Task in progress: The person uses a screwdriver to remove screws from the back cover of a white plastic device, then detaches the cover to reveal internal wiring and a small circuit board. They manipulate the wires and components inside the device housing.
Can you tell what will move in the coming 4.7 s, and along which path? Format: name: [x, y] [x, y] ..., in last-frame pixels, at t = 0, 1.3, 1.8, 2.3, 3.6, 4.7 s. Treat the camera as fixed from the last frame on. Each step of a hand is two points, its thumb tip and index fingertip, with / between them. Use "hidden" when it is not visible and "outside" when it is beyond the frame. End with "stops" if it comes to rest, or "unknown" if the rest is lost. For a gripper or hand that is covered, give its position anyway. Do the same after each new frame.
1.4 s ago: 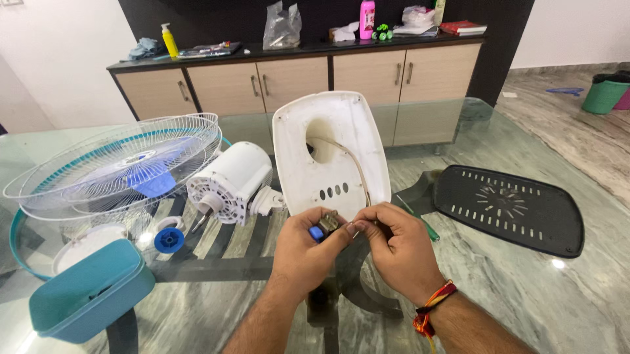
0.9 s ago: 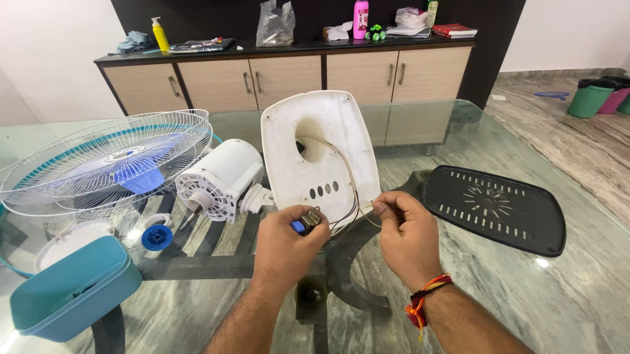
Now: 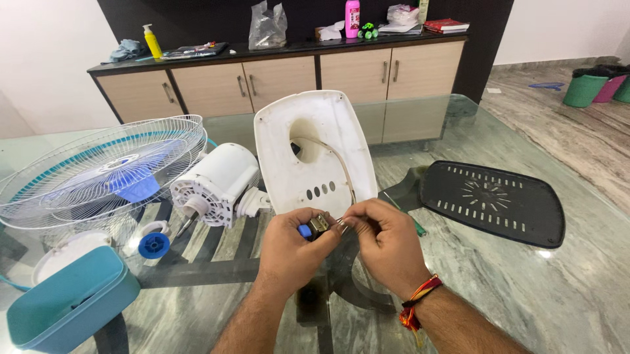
switch assembly with blue buttons: [316, 226] [315, 240] [308, 237] [301, 223] [317, 225] [301, 221]
left hand: [336, 232]/[335, 231] [309, 200]/[323, 215] [322, 205]/[325, 208] [320, 207]/[315, 216] [326, 233]/[320, 201] [330, 223]/[313, 198]
right hand: [351, 220]/[348, 221] [349, 220]/[348, 212] [350, 220]/[345, 214] [354, 217]/[354, 214] [341, 229]/[334, 224] [338, 231]/[334, 227]

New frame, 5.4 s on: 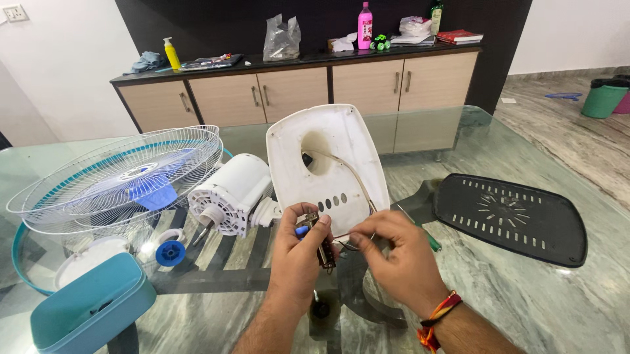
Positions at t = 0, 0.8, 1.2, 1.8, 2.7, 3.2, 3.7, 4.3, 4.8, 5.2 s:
switch assembly with blue buttons: [320, 243] [325, 237] [307, 223] [308, 227] [323, 243] [315, 224] [320, 214] [340, 227] stops
left hand: [325, 219]/[317, 210] [353, 240]/[344, 220] [334, 222]/[319, 207] [340, 228]/[322, 212] [319, 211]/[326, 216] [305, 216]/[315, 198] [307, 208]/[313, 197] [326, 217]/[337, 209] stops
right hand: [355, 239]/[354, 232] [361, 243]/[358, 230] [367, 245]/[362, 237] [363, 244]/[368, 228] [364, 230]/[359, 229] [399, 205]/[385, 208] [350, 247]/[348, 244] [350, 243]/[345, 235] stops

